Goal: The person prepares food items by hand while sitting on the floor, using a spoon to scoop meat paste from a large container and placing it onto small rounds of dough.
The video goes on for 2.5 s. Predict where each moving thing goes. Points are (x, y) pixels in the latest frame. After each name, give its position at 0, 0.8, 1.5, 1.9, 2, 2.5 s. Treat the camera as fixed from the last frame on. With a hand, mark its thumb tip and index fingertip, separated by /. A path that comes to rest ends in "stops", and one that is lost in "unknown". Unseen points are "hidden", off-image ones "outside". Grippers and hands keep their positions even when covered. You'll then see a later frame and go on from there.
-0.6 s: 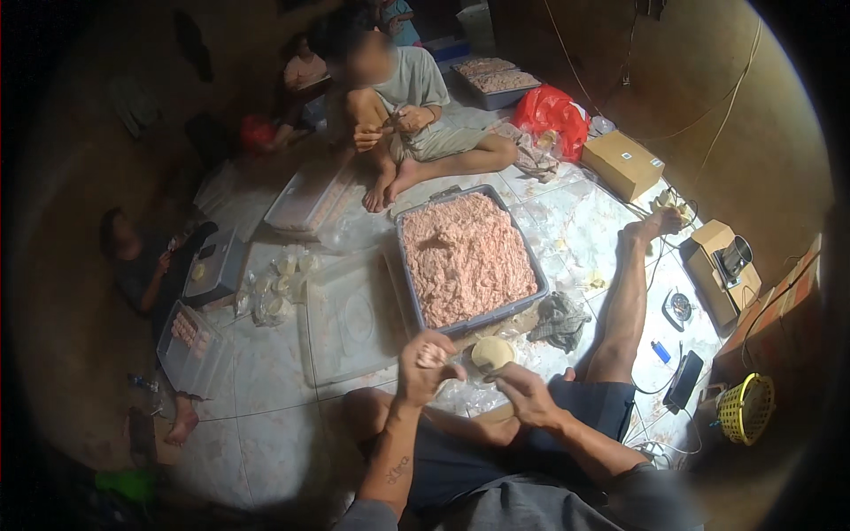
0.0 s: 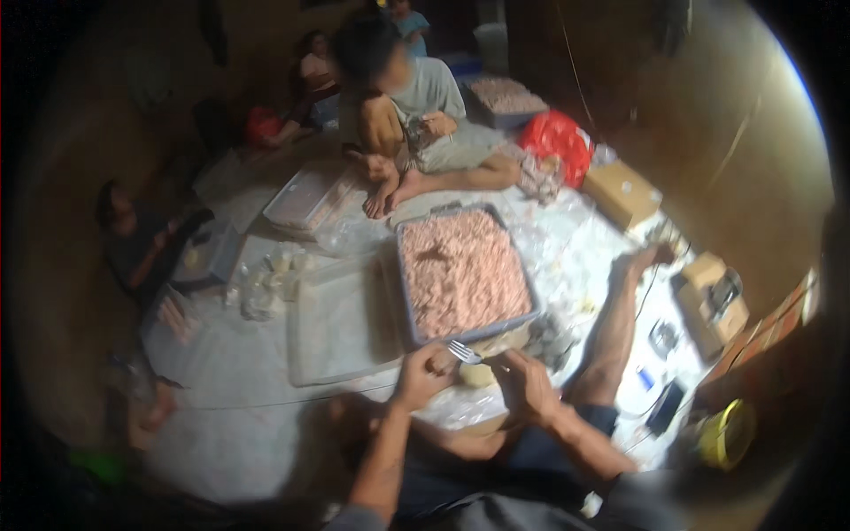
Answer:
metal fork: (473, 357) (486, 374) (481, 375) (479, 376) (500, 364) (515, 350)
meat-filled dumpling: (437, 364) (462, 370) (441, 368) (461, 370) (453, 373) (460, 358)
left hand: (464, 374)/(452, 362) (476, 380)/(470, 360) (469, 378)/(461, 359) (472, 378)/(461, 364) (469, 387)/(462, 368) (484, 371)/(480, 342)
right hand: (502, 373)/(497, 363) (523, 377)/(517, 362) (509, 373)/(503, 367) (498, 378)/(491, 371) (509, 372)/(502, 367) (532, 360)/(524, 348)

